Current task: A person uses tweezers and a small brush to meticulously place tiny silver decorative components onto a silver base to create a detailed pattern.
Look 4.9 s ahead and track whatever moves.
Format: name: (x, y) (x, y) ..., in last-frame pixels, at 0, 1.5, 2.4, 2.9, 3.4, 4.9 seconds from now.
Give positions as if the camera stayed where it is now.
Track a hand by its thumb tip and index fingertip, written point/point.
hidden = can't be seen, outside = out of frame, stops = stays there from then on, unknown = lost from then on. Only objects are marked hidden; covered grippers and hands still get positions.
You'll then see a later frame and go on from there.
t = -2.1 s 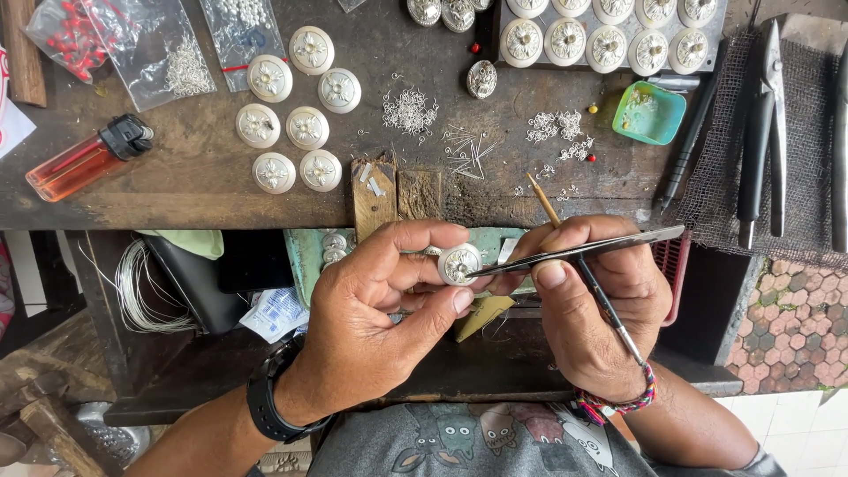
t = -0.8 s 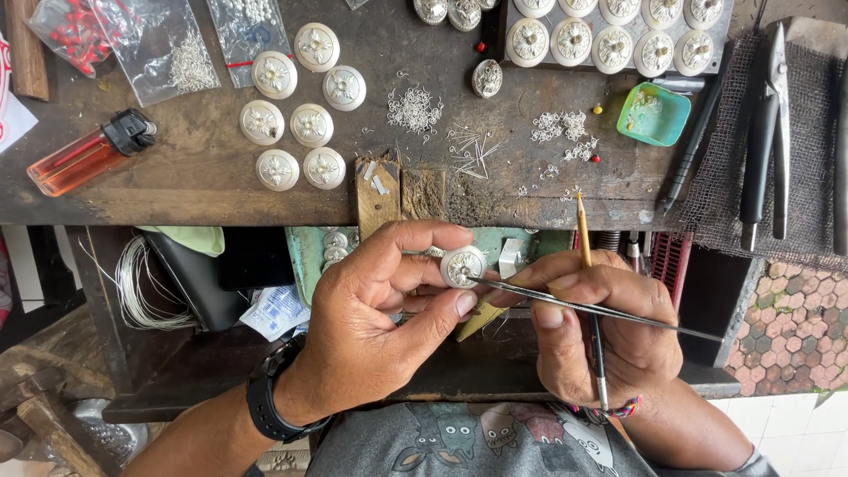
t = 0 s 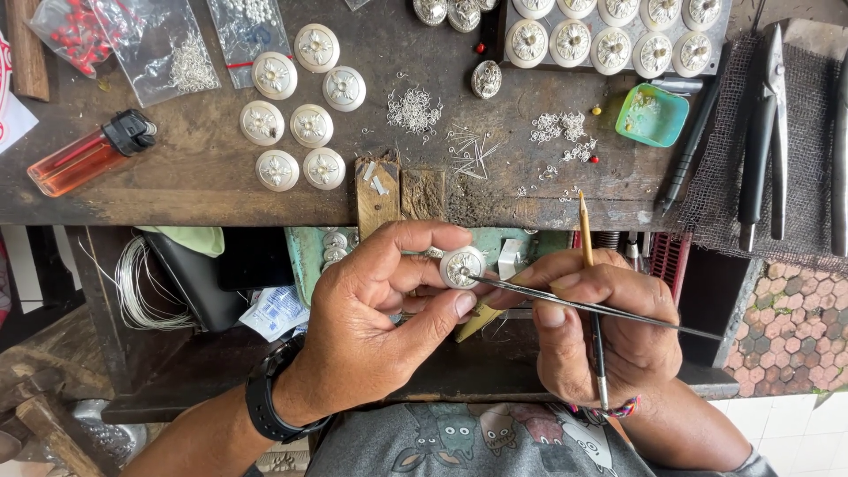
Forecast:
long metal tweezers: (594, 307) (590, 330) (590, 327) (584, 336) (587, 334) (588, 329)
small thin brush: (592, 305) (588, 317) stops
right hand: (546, 300)/(545, 316) (546, 314)/(550, 313) (544, 309)/(549, 309) (541, 324)/(544, 324) (542, 321)/(544, 327) (545, 313)/(545, 320)

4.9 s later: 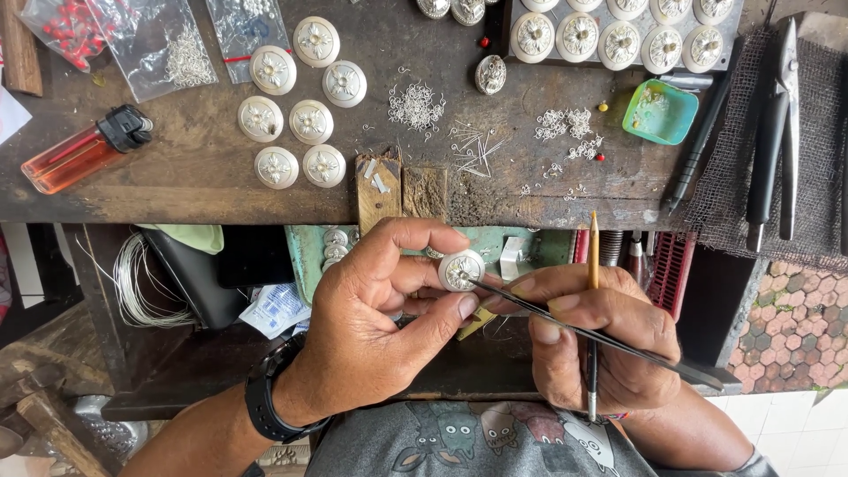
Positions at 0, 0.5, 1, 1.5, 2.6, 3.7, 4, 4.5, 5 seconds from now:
round silver ornament: (461, 270) (462, 271) (462, 270) (461, 271) (460, 271) (461, 265) (459, 269) (459, 271) (456, 245)
long metal tweezers: (594, 334) (596, 328) (597, 329) (593, 279) (588, 273) (757, 316) (792, 321) (709, 313) (607, 265)
small thin brush: (592, 319) (594, 316) (595, 316) (596, 288) (591, 285) (759, 321) (787, 327) (711, 315) (604, 272)
left hand: (470, 302)/(461, 250) (467, 303)/(462, 249) (468, 304)/(462, 249) (468, 303)/(464, 249) (468, 300)/(461, 250) (467, 296)/(467, 235) (468, 301)/(463, 249) (476, 296)/(452, 259) (473, 275)/(451, 225)
right hand: (549, 316)/(549, 324) (548, 313)/(546, 324) (549, 312)/(546, 324) (558, 294)/(575, 273) (552, 289)/(566, 268) (711, 306)/(749, 293) (747, 308)/(784, 293) (653, 292)/(694, 291) (565, 267)/(564, 271)

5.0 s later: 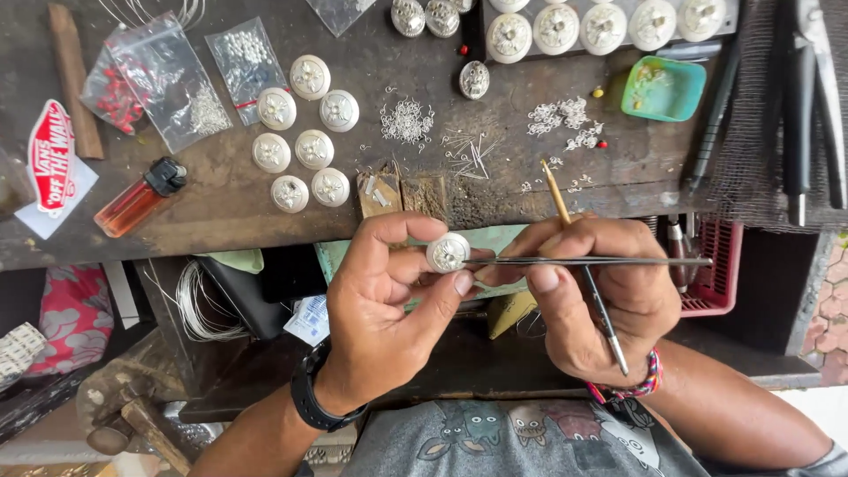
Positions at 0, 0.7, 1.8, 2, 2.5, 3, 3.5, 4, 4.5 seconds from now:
round silver ornament: (448, 252) (445, 249) (441, 249) (441, 249) (436, 248) (419, 250) (433, 260) (434, 261) (414, 254)
long metal tweezers: (587, 261) (567, 273) (563, 324) (562, 325) (575, 333) (582, 345) (572, 252) (569, 245) (576, 300)
small thin brush: (584, 268) (567, 268) (561, 299) (561, 300) (575, 305) (579, 319) (582, 269) (578, 261) (573, 295)
left hand: (466, 279)/(441, 233) (462, 274)/(440, 231) (457, 273)/(431, 233) (458, 275)/(430, 234) (456, 273)/(426, 232) (441, 277)/(412, 232) (455, 288)/(420, 237) (453, 291)/(421, 239) (434, 282)/(408, 232)
right hand: (541, 267)/(549, 270) (520, 272)/(529, 284) (515, 312)/(525, 308) (513, 313)/(521, 311) (526, 316)/(536, 314) (529, 330)/(547, 326) (542, 269)/(553, 251) (543, 264)/(550, 248) (532, 299)/(550, 290)

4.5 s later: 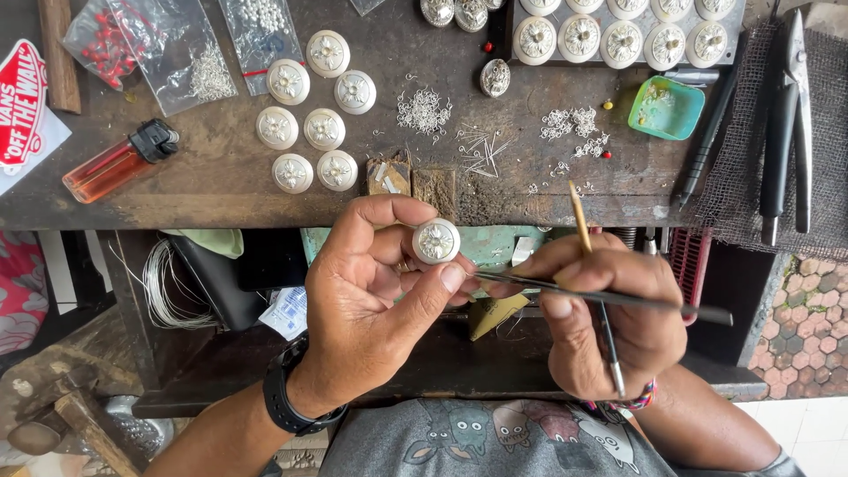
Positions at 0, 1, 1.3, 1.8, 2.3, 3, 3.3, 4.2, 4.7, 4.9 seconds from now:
round silver ornament: (436, 241) (437, 242) (440, 244) (442, 244) (446, 248) (449, 249) (447, 250) (453, 253) (473, 258) (473, 259)
long metal tweezers: (599, 295) (588, 323) (594, 311) (603, 288) (605, 278) (601, 266) (603, 267) (603, 265) (607, 250) (605, 250)
small thin brush: (596, 290) (581, 303) (584, 295) (598, 284) (599, 280) (601, 278) (603, 279) (603, 276) (612, 270) (609, 269)
left hand: (456, 270)/(430, 219) (459, 270)/(428, 222) (460, 274)/(433, 222) (460, 272)/(434, 224) (465, 277)/(438, 224) (470, 275)/(441, 227) (467, 275)/(439, 226) (475, 282)/(444, 231) (483, 288)/(472, 233) (483, 289)/(474, 234)
right hand: (556, 292)/(572, 285) (542, 307)/(550, 309) (554, 300)/(567, 298) (561, 294)/(574, 278) (563, 290)/(578, 267) (564, 282)/(576, 264) (567, 281)/(580, 262) (566, 278)/(579, 262) (578, 267)/(583, 253) (575, 264)/(578, 254)

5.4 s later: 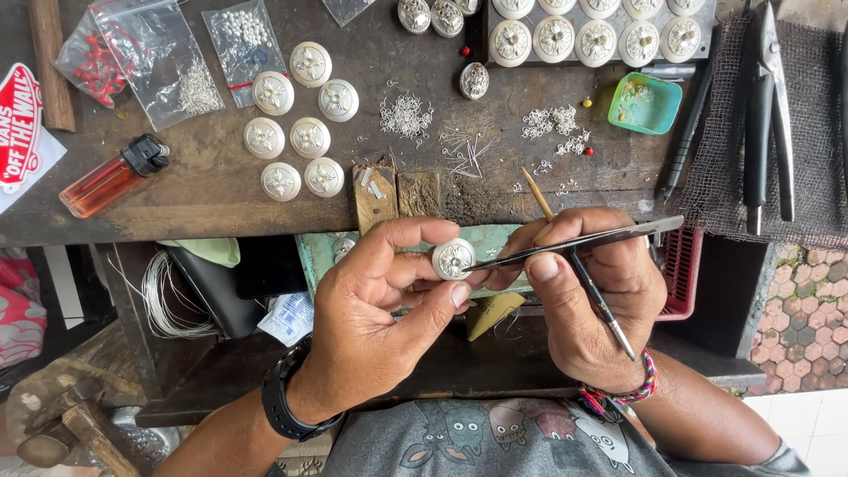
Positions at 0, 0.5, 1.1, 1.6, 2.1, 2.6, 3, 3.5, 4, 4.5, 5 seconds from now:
long metal tweezers: (574, 244) (580, 259) (581, 302) (584, 300) (582, 299) (582, 298) (580, 255) (572, 256) stops
small thin brush: (578, 262) (579, 270) (573, 296) (576, 294) (576, 293) (574, 292) (581, 269) (575, 269) stops
right hand: (542, 260)/(547, 250) (541, 274)/(555, 257) (525, 299)/(532, 309) (529, 297)/(533, 308) (526, 294)/(530, 307) (525, 292)/(531, 305) (549, 274)/(558, 258) (538, 271)/(550, 257) stops

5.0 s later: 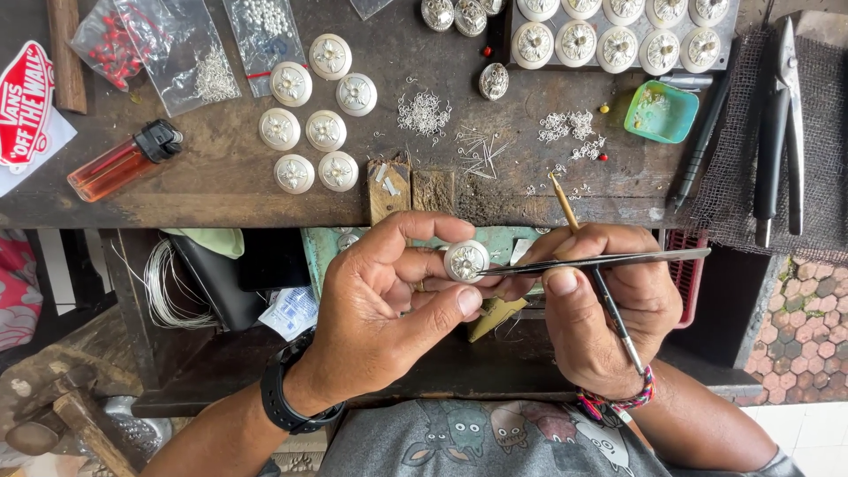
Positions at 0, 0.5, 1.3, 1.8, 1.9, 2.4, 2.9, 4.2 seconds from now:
round silver ornament: (466, 261) (463, 262) (461, 264) (460, 265) (464, 266) (485, 248) (488, 248) (468, 239)
long metal tweezers: (594, 261) (586, 276) (584, 280) (589, 284) (605, 286) outside (747, 193) (606, 184)
small thin brush: (595, 273) (586, 282) (582, 285) (585, 290) (606, 288) outside (753, 192) (610, 184)
left hand: (478, 296)/(470, 237) (473, 289)/(466, 240) (471, 288)/(468, 244) (473, 290)/(467, 246) (474, 291)/(469, 241) (497, 275)/(481, 228) (501, 275)/(486, 224) (476, 263)/(474, 222)
right hand: (563, 276)/(571, 259) (551, 286)/(559, 273) (541, 286)/(540, 284) (545, 291)/(551, 281) (566, 293)/(570, 284) (816, 201)/(843, 178) (704, 179)/(759, 184) (562, 171)/(580, 163)

